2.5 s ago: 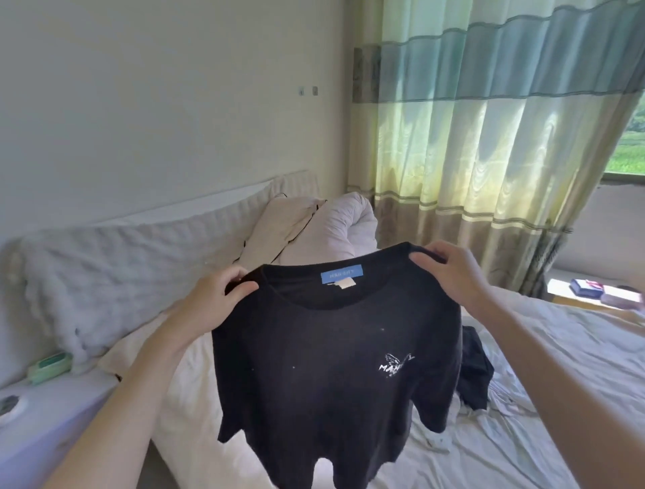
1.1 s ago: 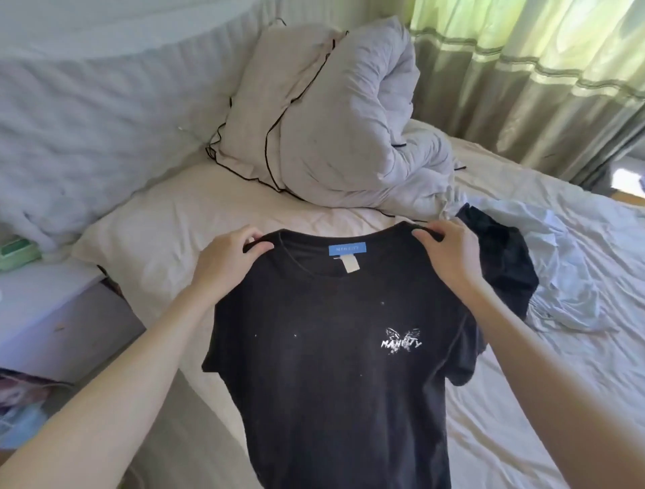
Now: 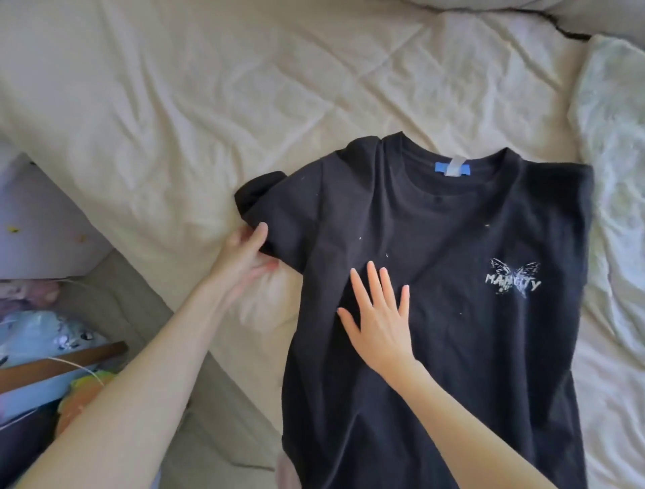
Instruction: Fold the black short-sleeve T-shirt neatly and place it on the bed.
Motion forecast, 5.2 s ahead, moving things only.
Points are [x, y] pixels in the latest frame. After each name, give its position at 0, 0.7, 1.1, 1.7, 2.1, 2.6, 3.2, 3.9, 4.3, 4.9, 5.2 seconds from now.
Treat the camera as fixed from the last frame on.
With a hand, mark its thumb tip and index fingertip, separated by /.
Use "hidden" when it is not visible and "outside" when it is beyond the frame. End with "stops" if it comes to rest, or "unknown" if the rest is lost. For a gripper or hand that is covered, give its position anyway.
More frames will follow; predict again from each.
black short-sleeve T-shirt with butterfly print: [438, 328] [422, 329] [410, 325] [391, 325] [398, 328] [403, 327] [416, 339] [434, 338] [444, 340] [442, 347] [471, 356]
left hand: [264, 221]/[271, 226] [199, 243]/[186, 228] [247, 231]/[247, 207] [203, 204]/[208, 202] [194, 215]/[208, 216] [198, 218]/[192, 217] [327, 332]/[327, 301] [403, 377]/[403, 336] [400, 371]/[404, 336] [466, 357]/[472, 316] [459, 351]/[466, 316]
right hand: [342, 307]/[354, 268] [318, 287]/[335, 251] [271, 285]/[246, 252] [254, 295]/[231, 256] [243, 276]/[237, 249] [228, 298]/[224, 271] [481, 338]/[488, 313] [586, 280]/[574, 274] [621, 306]/[610, 303] outside/[637, 332] outside

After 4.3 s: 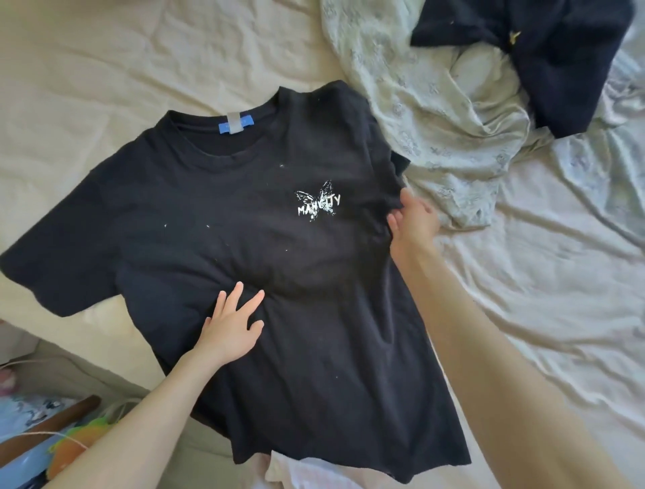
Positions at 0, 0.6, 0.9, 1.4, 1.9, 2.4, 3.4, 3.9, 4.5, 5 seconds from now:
black short-sleeve T-shirt with butterfly print: [277, 277] [280, 283] [283, 281] [287, 277] [301, 274] [311, 275] [279, 273] [281, 297] [271, 314] [270, 308]
left hand: [259, 318]/[261, 287] [306, 283]/[304, 246] [305, 281]/[308, 248] [365, 144]/[372, 146] [411, 157]/[400, 153] [423, 167]/[398, 169] [359, 331]/[367, 298] [335, 428]/[349, 399] [192, 414]/[183, 393] [197, 403]/[197, 402]
right hand: [399, 187]/[399, 188] [444, 189]/[433, 204] [441, 138]/[444, 139] [459, 167]/[447, 175] [392, 226]/[378, 218] [414, 210]/[405, 198] [419, 344]/[422, 347] [466, 390]/[458, 401] [466, 433]/[478, 433] [312, 439]/[310, 400]

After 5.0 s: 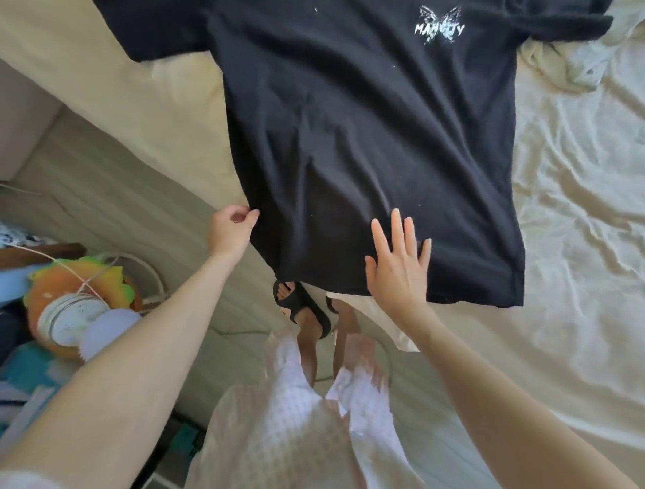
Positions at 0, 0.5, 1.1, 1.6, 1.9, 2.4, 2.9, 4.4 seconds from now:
black short-sleeve T-shirt with butterfly print: [373, 106] [355, 111] [358, 104] [360, 88] [354, 69] [377, 79] [373, 69] [375, 90]
left hand: [254, 208]/[251, 210] [219, 222]/[221, 224] [239, 294]/[238, 293] [158, 99]/[147, 101] [137, 30]/[149, 56] [286, 3]/outside [237, 33]/[233, 49] [292, 66]/[291, 69]
right hand: [372, 256]/[379, 220] [374, 269]/[376, 230] [358, 283]/[363, 269] [248, 101]/[246, 58] [200, 74]/[199, 38] outside/[354, 9] outside [383, 0]/outside

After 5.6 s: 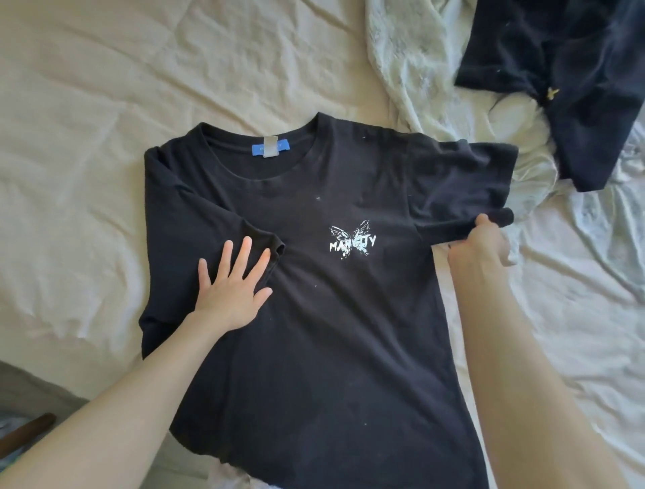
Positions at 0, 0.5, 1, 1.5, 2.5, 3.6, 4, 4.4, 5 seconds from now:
black short-sleeve T-shirt with butterfly print: [302, 308] [299, 316] [303, 307] [307, 303] [298, 321] [299, 328] [301, 339] [304, 360] [287, 297]
left hand: [269, 284]/[263, 245] [257, 231]/[267, 230] [383, 151]/[365, 142] [379, 148]/[366, 142] [247, 297]/[248, 260] outside outside outside outside/[2, 345]
right hand: [479, 214]/[479, 218] [376, 272]/[366, 265] [410, 238]/[397, 242] [403, 241]/[395, 244] [327, 328]/[334, 294] [441, 436]/[470, 412] [461, 484]/[471, 478] outside [534, 235]/[515, 240]

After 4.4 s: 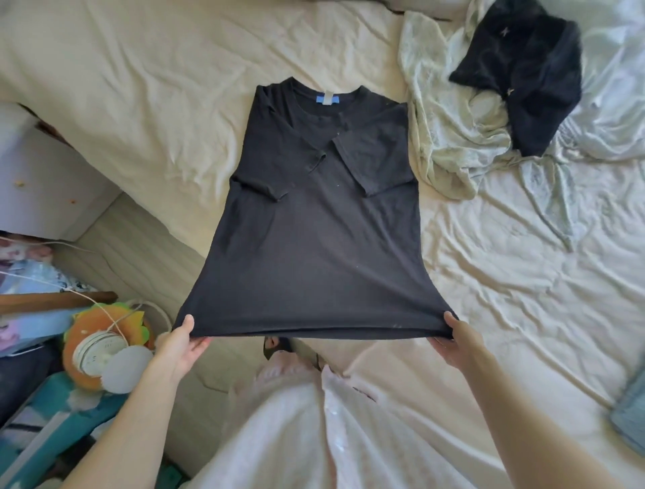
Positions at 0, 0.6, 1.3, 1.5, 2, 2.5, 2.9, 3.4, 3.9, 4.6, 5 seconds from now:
black short-sleeve T-shirt with butterfly print: [322, 212] [323, 157] [326, 148] [326, 148] [325, 176] [324, 219] [325, 214] [325, 214] [330, 217] [370, 210] [371, 215]
left hand: [190, 317]/[191, 320] [191, 125]/[200, 126] [228, 165]/[220, 173] [238, 186]/[243, 199] [219, 210]/[222, 210] [226, 266]/[215, 263] [292, 197]/[293, 182] [246, 204]/[239, 185] [242, 261]/[247, 269] [368, 213]/[360, 215] [351, 277]/[349, 249]
right hand: [440, 314]/[442, 322] [460, 135]/[452, 139] [418, 168]/[418, 176] [407, 194]/[397, 208] [430, 221]/[431, 220] [439, 261]/[439, 261] [362, 185]/[364, 180] [330, 215]/[334, 194] [319, 275]/[319, 252] [416, 239]/[402, 239] [408, 237]/[408, 243]

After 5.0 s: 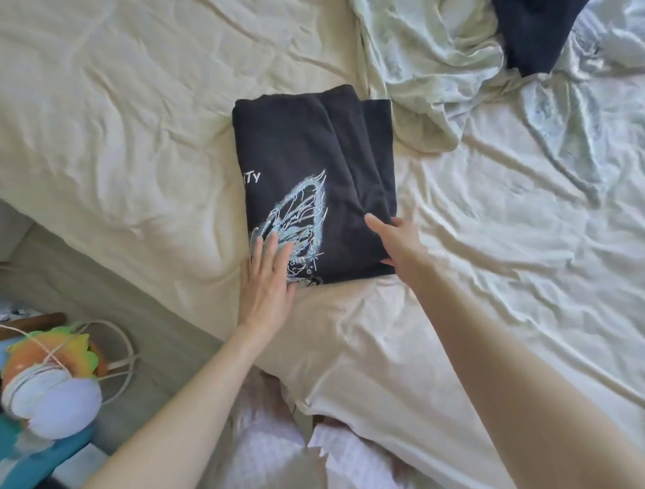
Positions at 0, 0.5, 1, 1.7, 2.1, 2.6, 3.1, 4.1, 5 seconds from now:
black short-sleeve T-shirt with butterfly print: [317, 190] [332, 190] [331, 191] [327, 249] [326, 226] [328, 223] [328, 223] [329, 223] [444, 380]
left hand: [293, 279]/[287, 241] [273, 287]/[302, 247] [258, 294]/[278, 269] [244, 278]/[249, 274] [252, 172]/[244, 173] [265, 207]/[255, 216] [274, 224]/[272, 198] [261, 215]/[265, 214] [344, 287]/[345, 280]
right hand: [365, 215]/[368, 222] [401, 237]/[404, 246] [392, 257]/[395, 254] [402, 288]/[404, 289] [408, 189]/[402, 186] [328, 225]/[336, 195] [342, 230]/[350, 197] [383, 216]/[390, 221] [550, 421]/[543, 399]

